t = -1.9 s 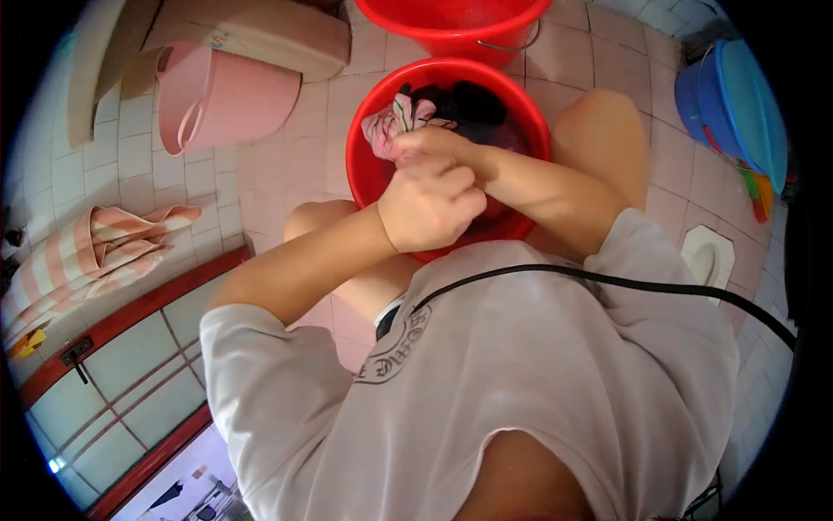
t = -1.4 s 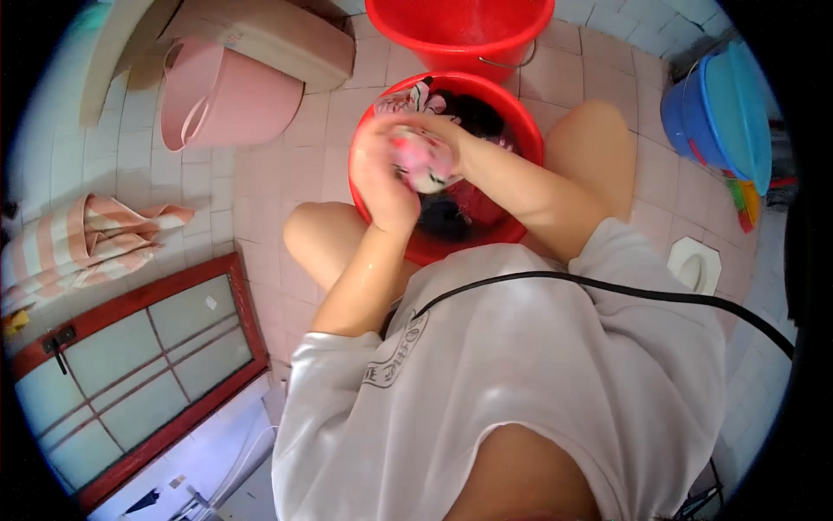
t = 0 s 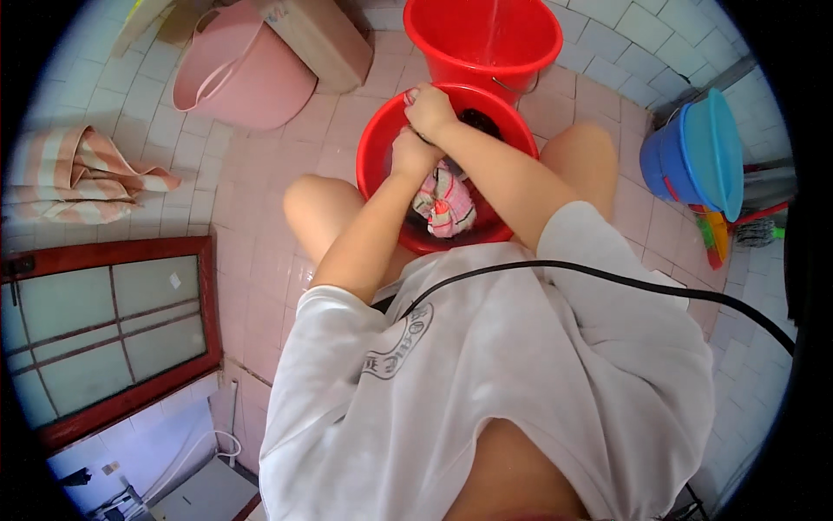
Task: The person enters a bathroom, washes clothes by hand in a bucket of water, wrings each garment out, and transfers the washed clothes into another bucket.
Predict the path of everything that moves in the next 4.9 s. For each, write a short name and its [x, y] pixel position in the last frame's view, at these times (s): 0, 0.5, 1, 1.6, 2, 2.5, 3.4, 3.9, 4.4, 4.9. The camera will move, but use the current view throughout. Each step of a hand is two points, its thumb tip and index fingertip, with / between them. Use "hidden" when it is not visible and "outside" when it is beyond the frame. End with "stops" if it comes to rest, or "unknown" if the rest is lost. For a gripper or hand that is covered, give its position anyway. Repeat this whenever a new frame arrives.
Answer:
pink patterned garment: [440, 193] [425, 131] [412, 175] [430, 103] [521, 21] [473, 53] stops
red shorts with white trim: [482, 190] [482, 190] [482, 190] [482, 190] [482, 190] [454, 209] [415, 172] [447, 174] [443, 166] [445, 144]
left hand: [446, 141]/[422, 135] [409, 82]/[446, 91] [441, 113]/[460, 123] [409, 60]/[414, 65] [384, 96]/[387, 100] [431, 235]/[431, 180] [419, 150]/[437, 145] [426, 180]/[425, 180] [435, 180]/[440, 168] [417, 132]/[430, 123]
right hand: [405, 104]/[419, 95] [461, 47]/[421, 56] [401, 96]/[422, 97] [468, 93]/[443, 110] outside [478, 225]/[465, 196] [423, 153]/[426, 145] [461, 195]/[452, 177] [476, 193]/[468, 179] [455, 161]/[435, 122]

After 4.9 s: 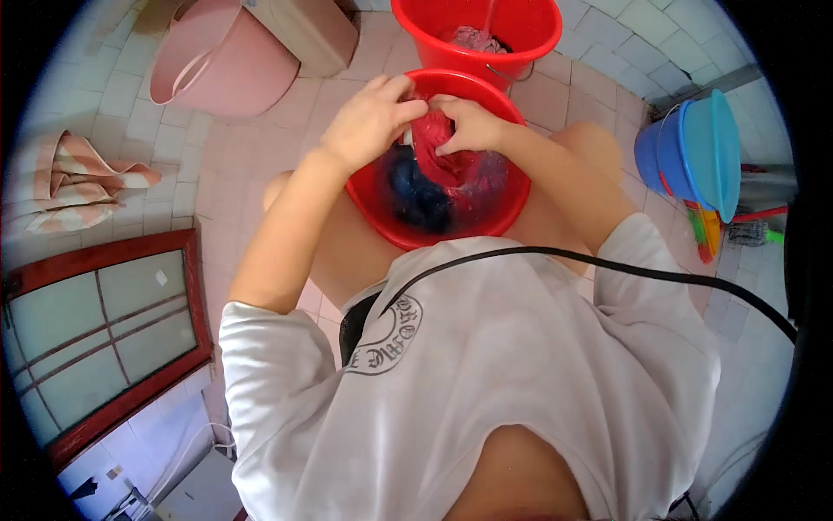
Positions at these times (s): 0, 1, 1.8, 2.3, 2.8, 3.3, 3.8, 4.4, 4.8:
red shorts with white trim: [435, 143] [415, 128] [422, 152] [446, 139] [438, 147] [436, 137] [432, 127] [417, 121] [432, 99]
left hand: [404, 123]/[418, 114] [363, 95]/[352, 96] [438, 199]/[423, 161] [406, 163]/[404, 163] [389, 100]/[425, 101] [428, 120]/[453, 126] [415, 127]/[463, 132] [455, 147]/[399, 128] [398, 93]/[454, 98]
right hand: [443, 152]/[424, 110] [469, 79]/[456, 43] [449, 152]/[448, 147] [451, 135]/[443, 109] [460, 175]/[446, 123] [425, 87]/[435, 76] [450, 72]/[419, 86] [406, 114]/[423, 92] [498, 48]/[438, 48]

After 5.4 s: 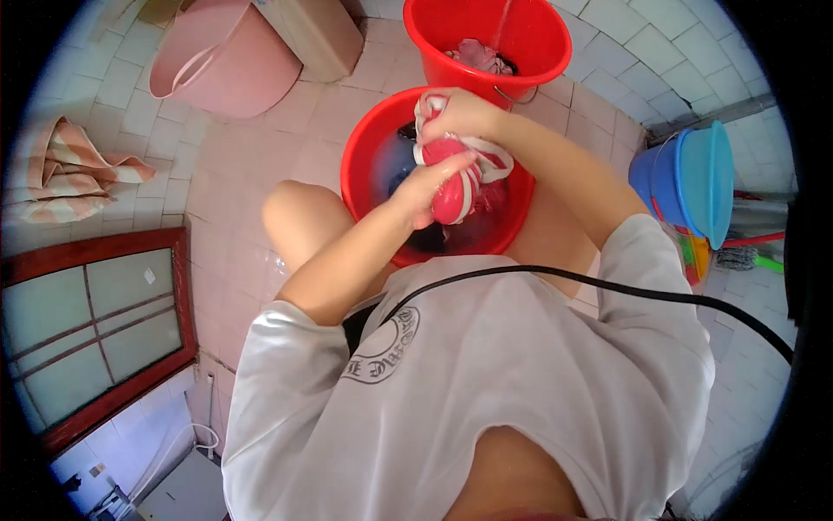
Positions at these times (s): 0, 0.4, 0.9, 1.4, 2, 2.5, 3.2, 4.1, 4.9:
red shorts with white trim: [456, 172] [453, 120] [463, 56] stops
red zip top with white stripes: [491, 199] [491, 199] [456, 199] [458, 192] [439, 159] [427, 164] [406, 172] [399, 151] [447, 167]
left hand: [467, 152]/[474, 162] [444, 150]/[434, 151] [428, 209]/[413, 172] [430, 230]/[418, 187] [412, 164]/[395, 149] [441, 198]/[432, 180] [403, 138]/[429, 140] [328, 96]/[328, 111] [472, 84]/[449, 103]
right hand: [423, 140]/[426, 128] [451, 94]/[458, 88] [455, 164]/[459, 149] [457, 186]/[452, 177] [460, 146]/[465, 116] [451, 179]/[452, 175] [388, 170]/[393, 147] [475, 158]/[491, 130] [437, 134]/[442, 96]

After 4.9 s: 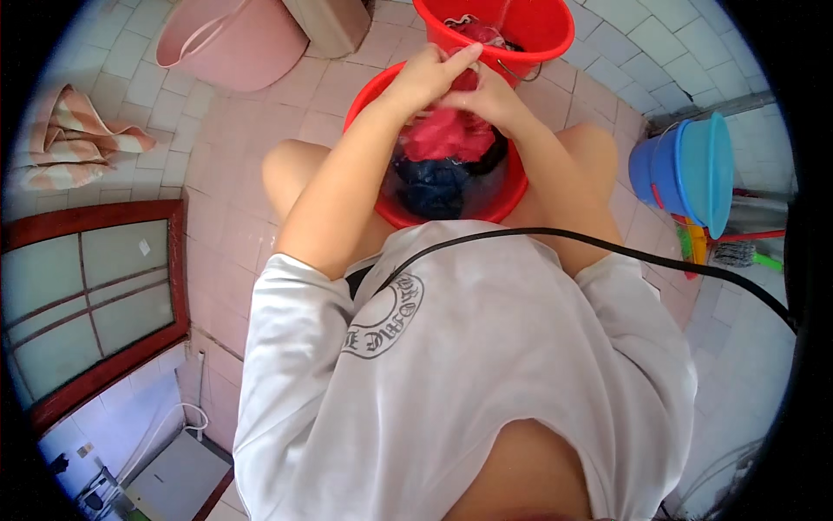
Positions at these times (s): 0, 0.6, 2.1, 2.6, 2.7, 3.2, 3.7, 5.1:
red zip top with white stripes: [449, 125] [482, 70] [452, 101] [435, 152] [440, 159] [451, 161] [471, 99] [432, 151]
left hand: [476, 52]/[453, 73] [429, 100]/[410, 100] outside [443, 225]/[430, 154] [440, 229]/[436, 165] [437, 194]/[432, 192] [395, 87]/[441, 96] [457, 149]/[444, 143]
right hand: [439, 100]/[446, 66] outside [455, 27]/outside [450, 167]/[450, 158] [453, 176]/[454, 167] [445, 159]/[453, 150] [482, 82]/[473, 66] [411, 109]/[417, 90]

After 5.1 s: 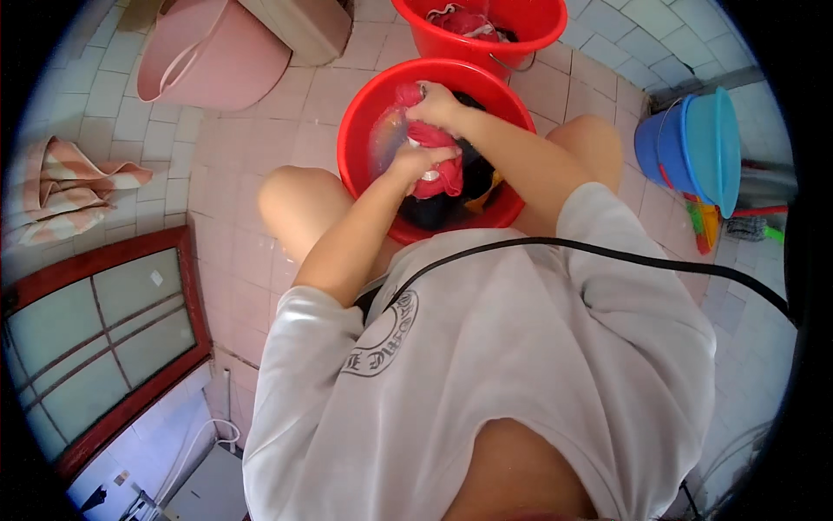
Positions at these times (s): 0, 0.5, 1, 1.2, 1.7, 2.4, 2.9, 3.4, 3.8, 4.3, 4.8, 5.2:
red zip top with white stripes: [432, 150] [421, 139] [416, 119] [425, 124] [433, 132] [420, 100] [443, 165] [454, 19] [473, 23] stops
yellow and black garment: [479, 190] [479, 190] [479, 190] [479, 190] [479, 190] [479, 190] [479, 190] [479, 190] [479, 190] [469, 140] [441, 107] [452, 133]
left hand: [457, 149]/[443, 142] [425, 109]/[434, 121] [385, 94]/[443, 98] [407, 97]/[455, 114] [404, 117]/[444, 118] [424, 99]/[410, 75] [464, 198]/[473, 183] [420, 141]/[396, 133] [433, 197]/[428, 180] [417, 182]/[402, 144] [415, 119]/[417, 116] [422, 143]/[402, 126]
right hand: [406, 111]/[409, 91] [405, 55]/[403, 65] [462, 47]/[409, 52] [411, 64]/[409, 61] [412, 82]/[419, 69] [429, 72]/[419, 77] [405, 155]/[403, 152] outside [464, 158]/[460, 138] [464, 114]/[452, 106] [457, 40]/[440, 35] [464, 84]/[464, 82]

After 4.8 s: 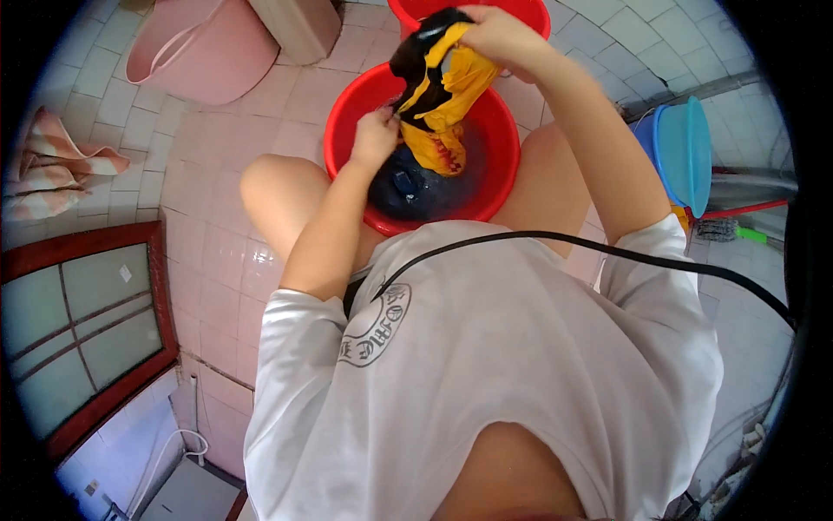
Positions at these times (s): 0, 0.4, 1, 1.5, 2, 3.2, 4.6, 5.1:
yellow and black garment: [440, 94] [444, 126] [441, 81] [432, 101] [435, 149] [393, 139] [430, 97] [441, 93]
left hand: [403, 115]/[404, 113] [407, 139]/[388, 123] [383, 35]/[408, 26] [375, 88]/[395, 85] [419, 183]/[416, 159] [396, 160]/[373, 156] [398, 81]/[427, 81] [413, 102]/[439, 109]
right hand: [459, 37]/[443, 31] [455, 83]/[455, 82] [444, 116]/[422, 62] [444, 95]/[451, 73] [422, 156]/[427, 152] [412, 150]/[417, 140] [434, 63]/[404, 82] [404, 63]/[392, 78]

